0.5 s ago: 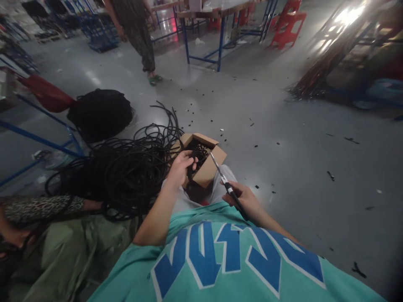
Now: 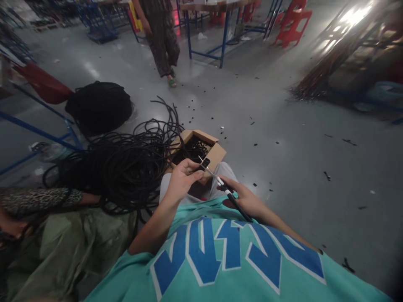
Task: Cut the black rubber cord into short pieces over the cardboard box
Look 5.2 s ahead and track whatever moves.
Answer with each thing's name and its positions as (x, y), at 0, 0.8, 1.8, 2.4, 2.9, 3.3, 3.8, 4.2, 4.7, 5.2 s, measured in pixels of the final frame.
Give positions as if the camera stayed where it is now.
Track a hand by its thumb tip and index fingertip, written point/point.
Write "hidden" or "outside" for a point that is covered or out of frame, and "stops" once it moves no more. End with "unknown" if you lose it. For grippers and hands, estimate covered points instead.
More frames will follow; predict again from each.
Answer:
black-handled scissors: (220, 182) (219, 182) (215, 173) (203, 157) (197, 146) (197, 145) (195, 143) (195, 145) (200, 148) (214, 167)
black rubber cord: (198, 168) (201, 171) (191, 165) (185, 159) (182, 152) (180, 150) (180, 148) (176, 151) (178, 153) (186, 160)
left hand: (205, 172)/(196, 169) (209, 177)/(200, 173) (201, 165)/(201, 165) (193, 146)/(193, 153) (189, 143)/(187, 144) (189, 142)/(188, 144) (187, 140)/(186, 142) (185, 143)/(185, 144) (184, 143)/(181, 143) (194, 160)/(191, 159)
right hand: (227, 203)/(213, 178) (227, 200)/(213, 178) (219, 191)/(210, 183) (206, 170)/(200, 162) (198, 157)/(195, 152) (199, 154)/(194, 149) (197, 153)/(193, 149) (199, 154)/(195, 150) (201, 159)/(197, 152) (213, 183)/(207, 166)

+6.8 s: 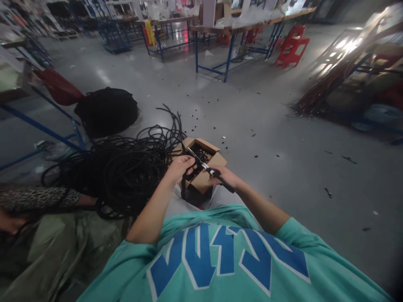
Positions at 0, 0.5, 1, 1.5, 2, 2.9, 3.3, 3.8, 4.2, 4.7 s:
black-handled scissors: (207, 168) (205, 155) (213, 171) (211, 180) (211, 180) (206, 176) (205, 173) (201, 165) (199, 162) (199, 161)
black rubber cord: (188, 169) (182, 158) (184, 167) (190, 172) (191, 172) (190, 173) (188, 175) (185, 168) (182, 165) (182, 164)
left hand: (197, 159)/(195, 164) (190, 145)/(188, 149) (189, 163)/(186, 159) (199, 172)/(194, 172) (199, 172)/(195, 171) (195, 169)/(196, 172) (197, 167)/(195, 173) (193, 157)/(194, 163) stops
right hand: (208, 182)/(203, 173) (203, 163)/(203, 159) (211, 182)/(206, 174) (210, 195)/(204, 177) (213, 194)/(204, 184) (209, 190)/(201, 181) (207, 187)/(199, 177) (202, 176)/(198, 170) (201, 173)/(195, 166) (201, 171)/(194, 165)

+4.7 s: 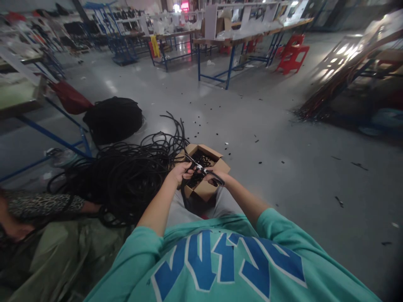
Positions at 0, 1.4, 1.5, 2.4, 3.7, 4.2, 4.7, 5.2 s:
black-handled scissors: (202, 169) (200, 165) (202, 164) (212, 178) (214, 193) (210, 189) (204, 173) (199, 170)
black rubber cord: (186, 172) (184, 171) (184, 170) (185, 178) (191, 182) (189, 186) (186, 177) (182, 175)
left hand: (195, 163)/(195, 169) (191, 161)/(191, 162) (190, 161)/(190, 161) (190, 172)/(190, 168) (200, 183)/(195, 184) (198, 181)/(196, 182) (195, 170)/(193, 167) (191, 166)/(190, 169)
right hand: (205, 180)/(197, 173) (199, 176)/(197, 171) (199, 172)/(198, 169) (212, 193)/(206, 179) (216, 210)/(207, 200) (213, 206)/(205, 191) (205, 184)/(201, 178) (201, 180)/(197, 175)

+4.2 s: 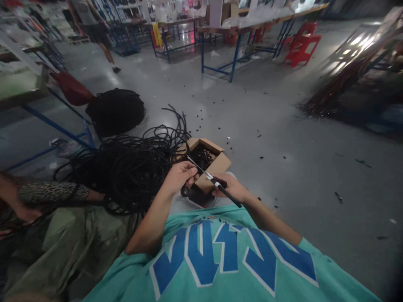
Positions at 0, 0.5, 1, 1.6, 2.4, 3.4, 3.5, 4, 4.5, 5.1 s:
black-handled scissors: (210, 178) (205, 163) (200, 161) (209, 170) (209, 173) (211, 179) (212, 179) (208, 172) (202, 161) (207, 162)
black rubber cord: (190, 174) (187, 167) (184, 165) (185, 165) (191, 171) (191, 172) (191, 172) (189, 172) (186, 164) (185, 160)
left hand: (199, 169)/(197, 171) (196, 160)/(194, 157) (192, 156)/(192, 159) (190, 157)/(187, 156) (198, 166)/(194, 166) (200, 170)/(195, 169) (201, 175)/(194, 170) (196, 167)/(198, 167) (193, 152)/(193, 158) (190, 152)/(188, 150)
right hand: (213, 194)/(205, 180) (206, 174)/(201, 169) (202, 170)/(198, 166) (209, 181)/(202, 171) (213, 187)/(204, 173) (215, 192)/(206, 181) (215, 193)/(206, 184) (211, 186)/(202, 176) (204, 172)/(199, 168) (208, 173)/(204, 166)

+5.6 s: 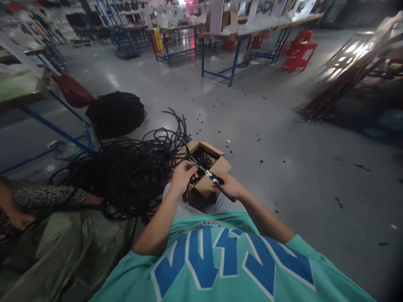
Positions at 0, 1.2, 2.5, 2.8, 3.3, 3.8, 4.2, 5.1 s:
black-handled scissors: (210, 175) (212, 179) (201, 162) (202, 160) (209, 174) (212, 181) (213, 184) (210, 182)
black rubber cord: (190, 172) (191, 175) (184, 166) (182, 164) (185, 171) (193, 178) stops
left hand: (200, 166)/(195, 168) (202, 175)/(197, 174) (192, 155)/(190, 160) (189, 155)/(187, 156) (191, 162)/(187, 162) (203, 174)/(198, 174) (202, 177)/(197, 175) (201, 176)/(198, 177)
right hand: (210, 188)/(205, 174) (216, 195)/(207, 179) (202, 174)/(199, 168) (201, 169)/(199, 164) (210, 189)/(205, 176) (214, 197)/(206, 180) (217, 199)/(207, 186) (213, 198)/(205, 184)

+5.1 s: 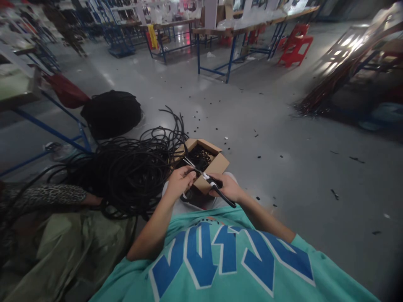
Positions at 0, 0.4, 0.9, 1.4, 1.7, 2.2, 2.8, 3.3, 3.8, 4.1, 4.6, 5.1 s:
black-handled scissors: (207, 178) (202, 167) (201, 154) (211, 153) (210, 167) (216, 181) (218, 181) (217, 180) (211, 175) (204, 172) (200, 160) (198, 155)
black rubber cord: (190, 174) (185, 170) (184, 160) (180, 154) (184, 165) (193, 171) (201, 171) (201, 171) (197, 169) (192, 168) (186, 162) (184, 156)
left hand: (198, 172)/(196, 173) (195, 159)/(191, 166) (195, 147)/(194, 153) (185, 146)/(184, 146) (188, 157)/(184, 157) (202, 168)/(198, 167) (208, 174)/(206, 170) (207, 174)/(206, 172) (201, 171)/(201, 167) (195, 170)/(196, 168) (193, 156)/(193, 157) (194, 147)/(192, 154)
right hand: (211, 193)/(202, 179) (206, 180)/(201, 174) (202, 163)/(198, 159) (208, 158)/(208, 156) (210, 172)/(208, 175) (216, 195)/(209, 182) (223, 196)/(213, 182) (221, 195)/(211, 181) (214, 189)/(207, 183) (206, 186)/(199, 174) (203, 171)/(199, 168) (201, 164)/(195, 159)

